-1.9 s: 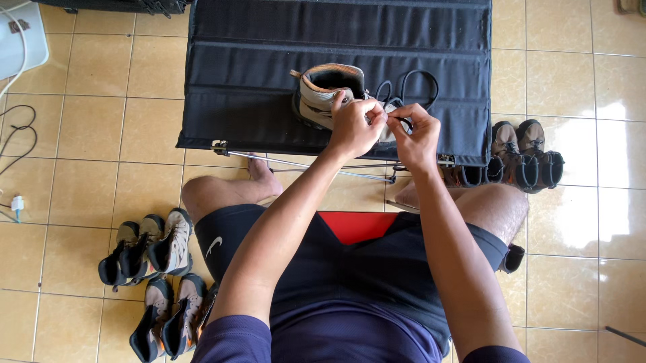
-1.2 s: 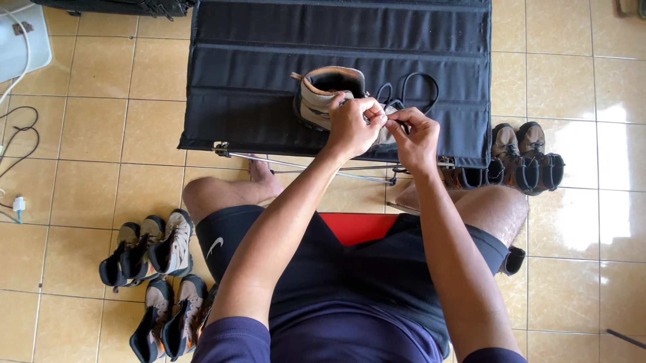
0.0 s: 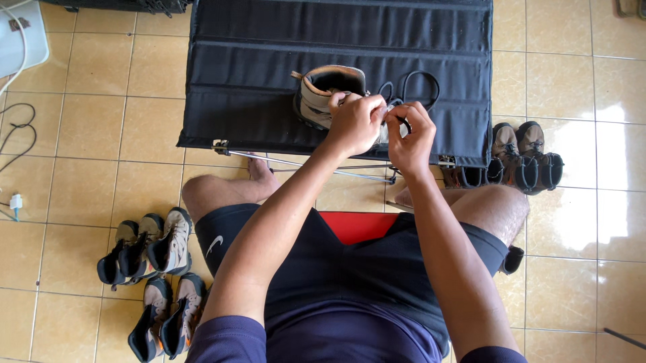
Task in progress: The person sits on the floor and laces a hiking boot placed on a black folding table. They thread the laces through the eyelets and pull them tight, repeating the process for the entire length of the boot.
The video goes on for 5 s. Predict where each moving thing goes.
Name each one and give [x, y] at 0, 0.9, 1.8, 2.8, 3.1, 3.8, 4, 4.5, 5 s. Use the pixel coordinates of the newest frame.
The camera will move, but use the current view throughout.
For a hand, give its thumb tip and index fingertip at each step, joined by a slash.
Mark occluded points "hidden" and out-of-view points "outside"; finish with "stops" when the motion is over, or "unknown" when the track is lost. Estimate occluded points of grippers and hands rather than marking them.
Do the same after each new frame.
left hand: [380, 110]/[381, 116] [352, 122]/[359, 113] [365, 136]/[368, 121] [357, 142]/[375, 125] [352, 133]/[365, 115] [356, 125]/[362, 120] [356, 127]/[362, 120] [351, 126]/[358, 121] [348, 128]/[354, 124]
right hand: [390, 111]/[388, 115] [381, 130]/[383, 131] [378, 131]/[378, 131] [377, 131]/[376, 128] [373, 132]/[377, 126] [370, 133]/[374, 133] [376, 132]/[377, 129] [371, 129]/[375, 130] [371, 130]/[373, 125]

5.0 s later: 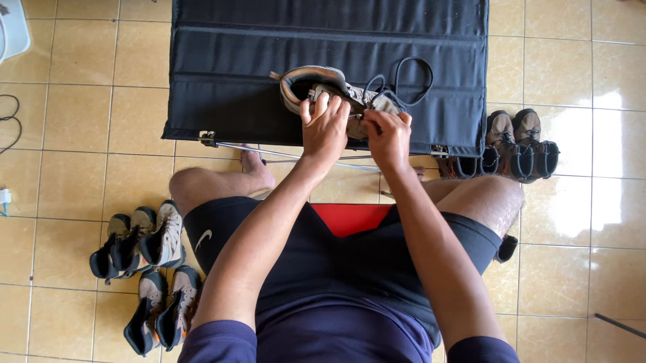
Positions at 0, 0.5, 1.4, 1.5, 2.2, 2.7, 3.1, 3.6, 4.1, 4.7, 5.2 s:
black shoelace: [389, 96] [388, 96] [390, 95] [391, 95] [391, 95] [390, 95] [390, 95] [379, 93] [339, 99] [377, 109] [376, 94]
left hand: [338, 118]/[344, 114] [340, 119]/[344, 113] [349, 113]/[352, 110] [350, 112]/[352, 110] [350, 113]/[350, 112] [349, 114]/[353, 110] [353, 116]/[353, 108] [322, 66]/[324, 71] outside [287, 99]/[282, 107] [344, 111]/[332, 116]
right hand: [362, 120]/[363, 115] [364, 119]/[366, 118] [366, 118]/[370, 119] [365, 117]/[370, 118] [362, 120]/[363, 120] [363, 121]/[363, 120] [364, 124]/[366, 118] [389, 122]/[384, 113] [366, 134]/[376, 115] [391, 136]/[397, 131] [420, 136]/[418, 135]

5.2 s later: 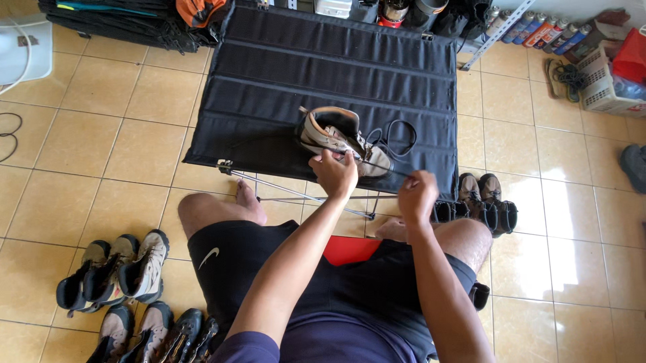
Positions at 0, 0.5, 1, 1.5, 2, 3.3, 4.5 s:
tan hiking boot: [343, 141] [345, 140] [343, 145] [337, 141] [350, 133] [360, 137] [358, 141]
black shoelace: [376, 144] [377, 143] [359, 149] [343, 149] [344, 146] [374, 158] [387, 170]
left hand: [349, 154]/[338, 157] [347, 153]/[346, 156] [274, 100]/[277, 100] [235, 43]/[245, 51] [226, 97]/[244, 104] [319, 173]/[321, 182] [379, 149]/[372, 155]
right hand: [410, 181]/[407, 180] [374, 173]/[422, 140] [354, 176]/[397, 139] [341, 173]/[376, 168] [335, 179]/[377, 148] [437, 133]/[429, 135] [379, 149]/[375, 154]

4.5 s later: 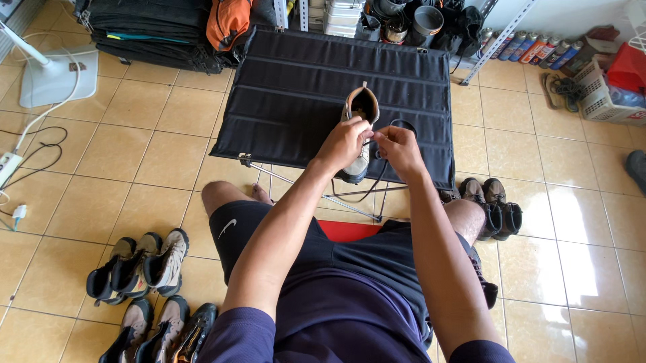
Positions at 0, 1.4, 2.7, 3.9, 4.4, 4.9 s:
black shoelace: [384, 151] [378, 151] [377, 150] [377, 153] [376, 145] [379, 138]

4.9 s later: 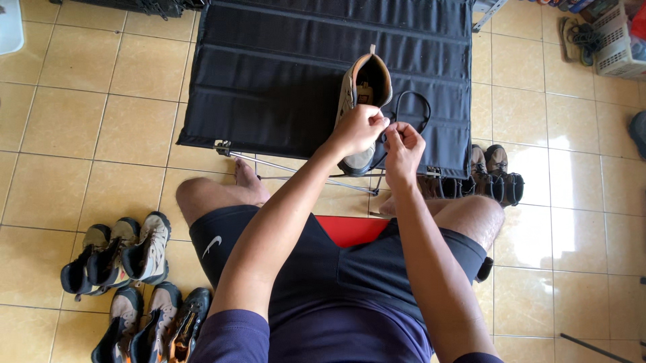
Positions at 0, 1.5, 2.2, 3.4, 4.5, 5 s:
left hand: [384, 121]/[384, 130] [366, 130]/[368, 129] [373, 131]/[375, 127] [369, 129]/[371, 138] [374, 135]/[374, 135] [363, 127]/[370, 122]
right hand: [389, 127]/[385, 129] [377, 131]/[376, 132] [375, 133]/[373, 133] [379, 130]/[378, 131] [377, 133]/[378, 132] [388, 134]/[386, 133]

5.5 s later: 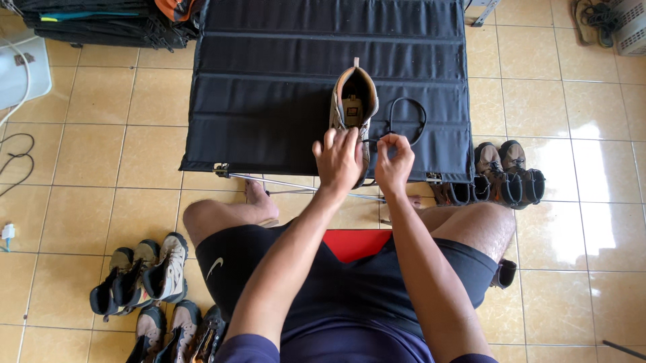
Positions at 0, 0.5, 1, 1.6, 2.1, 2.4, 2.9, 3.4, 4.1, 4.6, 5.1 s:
tan hiking boot: [352, 123] [353, 125] [359, 127] [369, 128] [369, 129] [369, 126] [370, 130] [348, 150] [339, 157] stops
black shoelace: [384, 138] [387, 137] [387, 132] [395, 134] [396, 135] [399, 134] [400, 140] [390, 127] [386, 131] stops
left hand: [359, 143]/[358, 132] [366, 142]/[365, 141] [370, 139]/[373, 141] [386, 139]/[387, 141] [382, 143]/[381, 142] [379, 142]/[393, 137] [392, 118]/[396, 113] [359, 126]/[363, 121] [349, 143]/[349, 138] [350, 142]/[348, 138] [354, 141]/[354, 135]
right hand: [382, 142]/[380, 142] [373, 143]/[372, 143] [381, 135]/[379, 134] [393, 140]/[392, 138] [389, 143]/[388, 140] [388, 147]/[388, 146] [383, 150]/[383, 153] [374, 140]/[376, 140] [361, 135]/[361, 133] [360, 142]/[362, 140] [359, 141]/[361, 140]

